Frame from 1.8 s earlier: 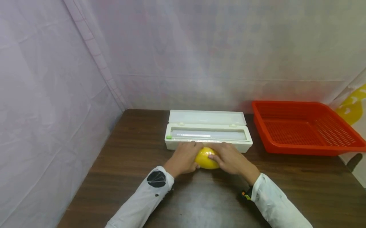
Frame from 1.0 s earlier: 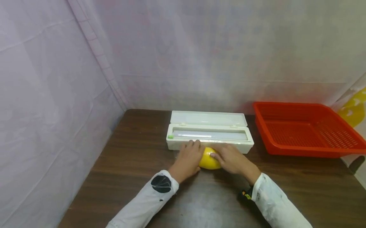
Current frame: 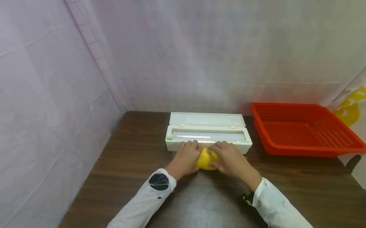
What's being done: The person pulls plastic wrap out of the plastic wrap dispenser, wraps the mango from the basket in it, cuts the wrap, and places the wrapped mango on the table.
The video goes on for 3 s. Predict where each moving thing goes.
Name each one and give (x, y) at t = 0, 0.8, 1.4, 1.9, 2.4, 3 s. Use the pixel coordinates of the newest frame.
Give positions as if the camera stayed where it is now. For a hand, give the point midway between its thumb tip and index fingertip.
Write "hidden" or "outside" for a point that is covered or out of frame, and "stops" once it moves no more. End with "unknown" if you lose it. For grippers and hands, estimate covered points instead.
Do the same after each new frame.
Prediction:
left hand: (199, 157) (200, 157) (201, 156) (202, 154) (189, 137) (177, 140)

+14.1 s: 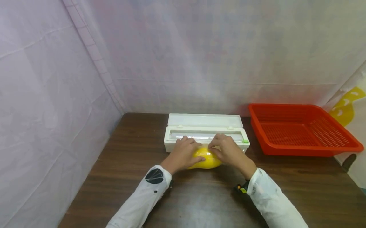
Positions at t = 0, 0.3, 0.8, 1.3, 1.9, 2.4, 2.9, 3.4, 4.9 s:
yellow mango: (204, 158) (204, 158) (204, 157) (204, 157) (204, 159) (206, 159) (206, 159) (208, 154) (204, 142)
clear plastic wrap sheet: (205, 155) (205, 154) (205, 155) (205, 155) (205, 157) (206, 157) (207, 157) (206, 151) (200, 139)
left hand: (202, 152) (202, 152) (202, 154) (202, 155) (203, 154) (205, 156) (205, 157) (209, 148) (205, 140)
right hand: (207, 148) (206, 145) (205, 151) (204, 154) (205, 157) (205, 156) (204, 153) (209, 132) (214, 131)

